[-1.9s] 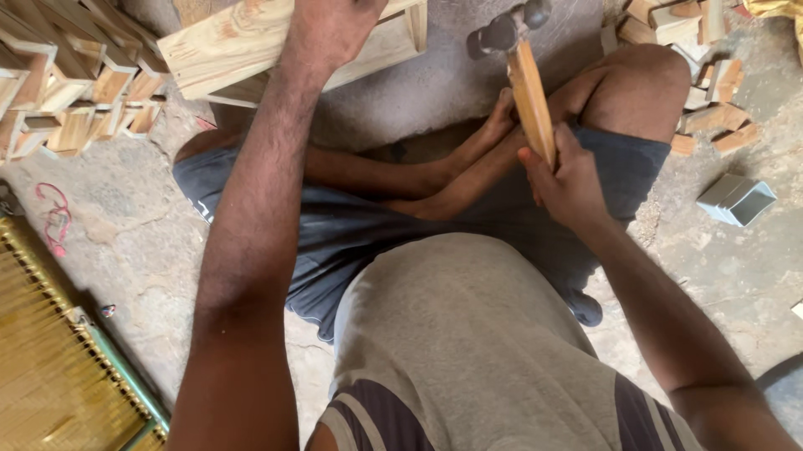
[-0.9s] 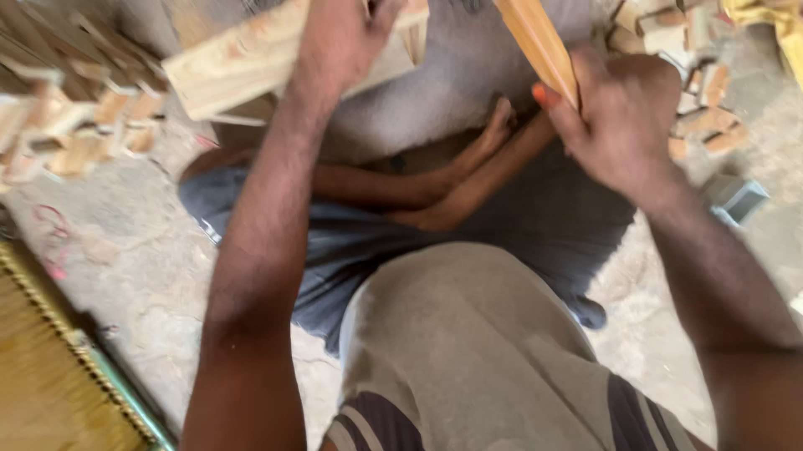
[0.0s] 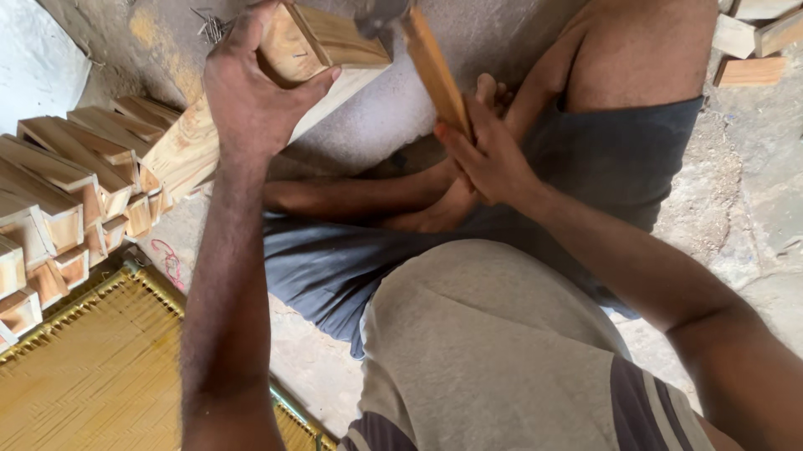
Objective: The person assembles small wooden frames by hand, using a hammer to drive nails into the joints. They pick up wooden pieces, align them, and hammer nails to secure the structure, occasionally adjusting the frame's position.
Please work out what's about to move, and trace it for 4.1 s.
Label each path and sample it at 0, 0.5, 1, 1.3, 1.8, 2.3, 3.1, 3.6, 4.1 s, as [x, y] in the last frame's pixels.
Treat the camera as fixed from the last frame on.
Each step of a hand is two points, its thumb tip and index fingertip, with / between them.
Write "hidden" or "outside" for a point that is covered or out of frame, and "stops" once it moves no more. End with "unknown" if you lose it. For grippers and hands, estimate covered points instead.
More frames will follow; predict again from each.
rectangular wooden frame: [270, 100] [265, 98] [264, 101] [259, 101] [244, 97] [246, 95] [255, 99] stops
wooden-handled hammer: [430, 69] [424, 83] [452, 59] [420, 44] [421, 1] [523, 38] [456, 91] [451, 89] [441, 101]
left hand: [333, 73]/[285, 15] [329, 71]/outside [338, 67]/[293, 1] [356, 55]/[312, 7] [356, 55]/[311, 28] [357, 62]/outside outside [209, 36]/[208, 30] [100, 35]/[106, 25]
right hand: [440, 131]/[444, 130] [430, 145]/[435, 144] [457, 129]/[466, 113] [482, 101]/[494, 47] [460, 73]/[483, 32] [446, 94]/[464, 56] [460, 119]/[474, 126] [450, 113]/[469, 125] [450, 131]/[468, 138]

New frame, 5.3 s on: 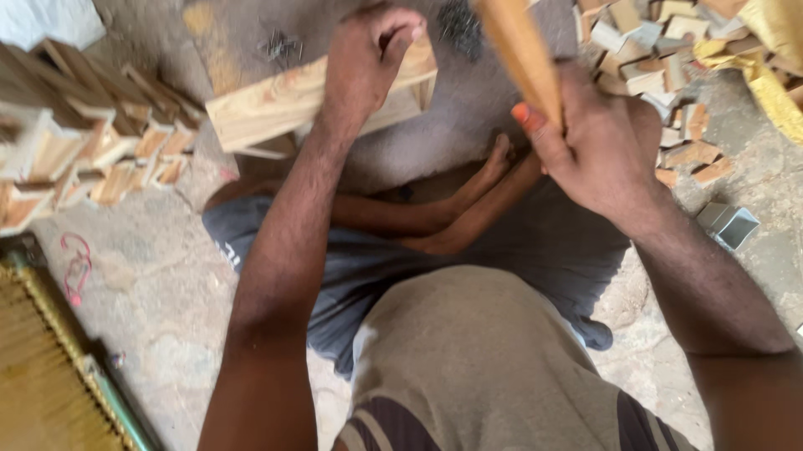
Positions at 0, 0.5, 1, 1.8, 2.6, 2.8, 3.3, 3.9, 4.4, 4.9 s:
rectangular wooden frame: [321, 103] [318, 90] [323, 95] [320, 84] [313, 87] [328, 85] [441, 104] [409, 106] [396, 117] [260, 167]
wooden-handled hammer: [521, 50] [687, 56] [500, 45] [712, 34] [489, 137] [480, 171] [455, 212] stops
left hand: [416, 24]/[417, 24] [373, 10]/outside [374, 17]/outside [376, 11]/outside [431, 60]/outside [439, 67]/outside [334, 209]/[301, 186] [354, 180]/[326, 138] [341, 139]/[341, 123] [360, 137]/[381, 124]
right hand: [525, 105]/[543, 91] [560, 95]/[558, 75] [530, 92]/[554, 31] [590, 97]/[596, 71] [505, 179]/[506, 176] [494, 173]/[501, 157] [549, 131]/[501, 94] [506, 156]/[490, 78] [485, 229]/[462, 123] [408, 330]/[380, 310]

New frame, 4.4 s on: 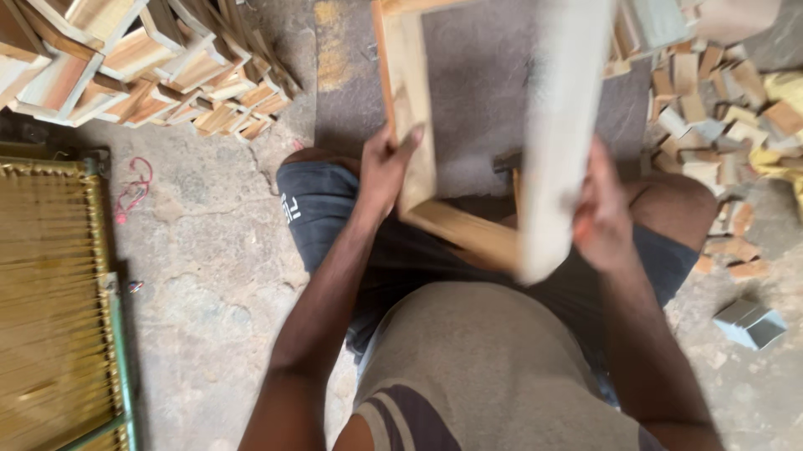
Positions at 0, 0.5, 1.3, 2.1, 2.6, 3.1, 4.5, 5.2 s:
rectangular wooden frame: [483, 125] [347, 137] [375, 147] [477, 107] [471, 111] [478, 98] [452, 148] [449, 148]
left hand: [426, 132]/[427, 121] [443, 135]/[462, 131] [445, 126]/[467, 118] [411, 137]/[375, 79] [407, 140]/[375, 85] [409, 138]/[368, 73] [402, 180]/[371, 127] [401, 179]/[369, 128]
right hand: [556, 222]/[553, 135] [452, 303]/[434, 276] [516, 221]/[506, 221] [523, 205]/[546, 151] [527, 186]/[540, 165] [540, 172]/[562, 134] [515, 202]/[511, 191] unknown

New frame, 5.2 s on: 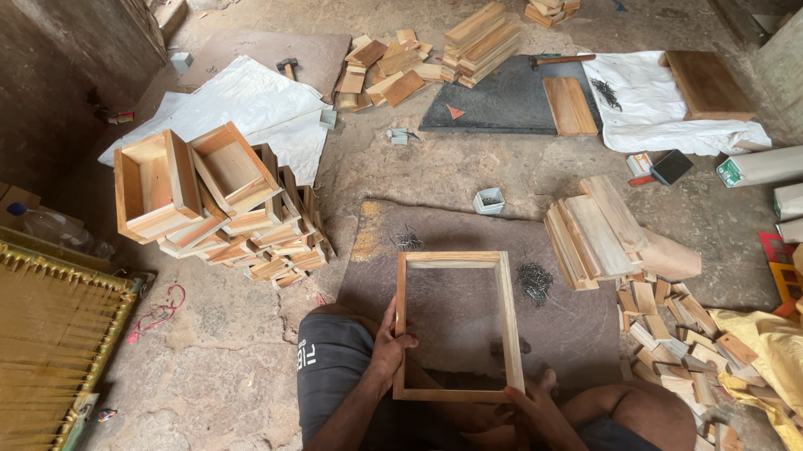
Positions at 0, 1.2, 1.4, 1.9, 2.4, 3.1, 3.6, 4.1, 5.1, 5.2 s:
rectangular wooden frame: [457, 326] [457, 326] [457, 326] [458, 323] [461, 322] [480, 319] [493, 316] [469, 330] [469, 326] [466, 319]
left hand: [414, 344]/[394, 297] [414, 342]/[396, 298] [414, 342]/[396, 297] [416, 340]/[397, 296] [418, 340]/[400, 296] [465, 313]/[447, 270] [453, 315]/[438, 274] [426, 344]/[410, 299] [421, 345]/[405, 294] [423, 344]/[404, 292]

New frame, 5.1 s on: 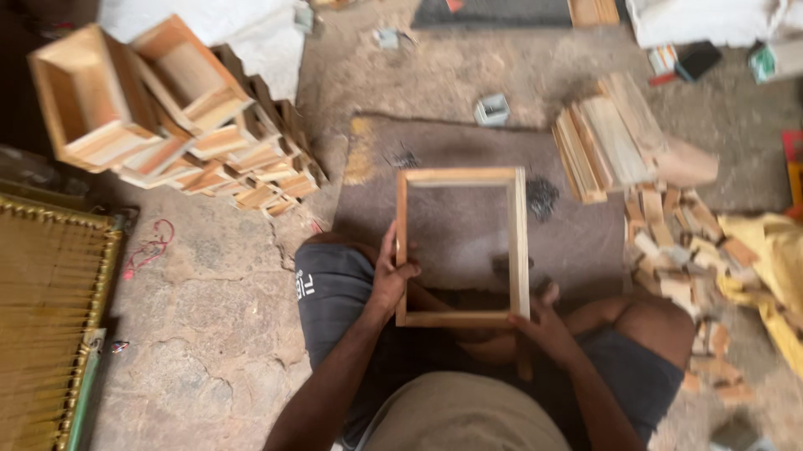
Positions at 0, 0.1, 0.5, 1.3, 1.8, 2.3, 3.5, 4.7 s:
rectangular wooden frame: [462, 247] [459, 240] [484, 197] [446, 194] [444, 190] [443, 189] [468, 194] [485, 194]
wooden-handled hammer: [521, 338] [521, 338] [521, 338] [723, 300] [606, 225] [531, 293] [542, 310] [503, 274]
left hand: [414, 269]/[395, 219] [416, 268]/[393, 217] [433, 218]/[459, 169] [453, 203]/[454, 169] [459, 203]/[457, 164] [447, 183]/[437, 156] [456, 172]/[438, 150] [428, 243]/[394, 197]
right hand: [509, 316]/[512, 298] [511, 313]/[516, 287] [515, 314]/[537, 283] [712, 317]/[709, 291] [578, 287]/[590, 278] [528, 343]/[535, 336] [532, 360]/[533, 349] [528, 250]/[543, 223]

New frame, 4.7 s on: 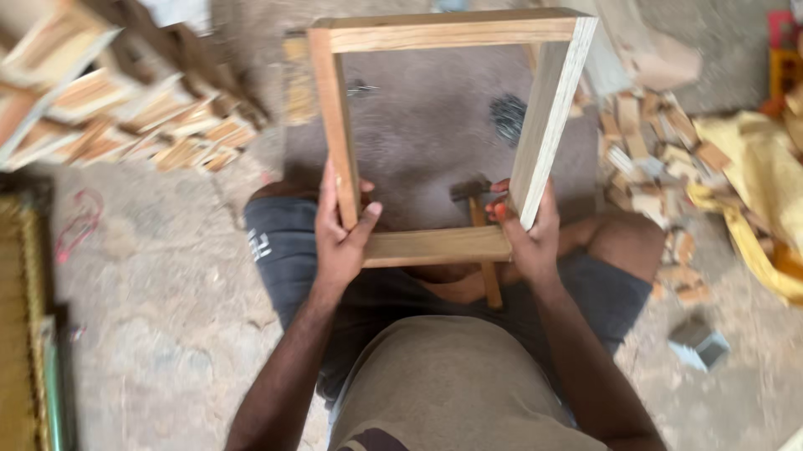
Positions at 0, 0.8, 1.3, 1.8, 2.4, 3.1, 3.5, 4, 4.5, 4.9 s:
rectangular wooden frame: [445, 140] [77, 356] [106, 351] [100, 374] [100, 374] hidden hidden hidden hidden hidden
left hand: [379, 207]/[331, 151] [127, 401]/[93, 425] [148, 399]/[111, 411] [252, 288]/[225, 267] [371, 224]/[368, 207] [404, 255]/[391, 229] [405, 264]/[416, 241] [411, 239]/[415, 225] stops
right hand: [499, 205]/[516, 169] [399, 253]/[389, 235] [414, 256]/[405, 242] [415, 274]/[401, 251] [455, 306]/[435, 289] [458, 230]/[458, 224] [463, 220]/[463, 216] [464, 219]/[463, 217] [459, 222]/[459, 222] [459, 225]/[458, 225]

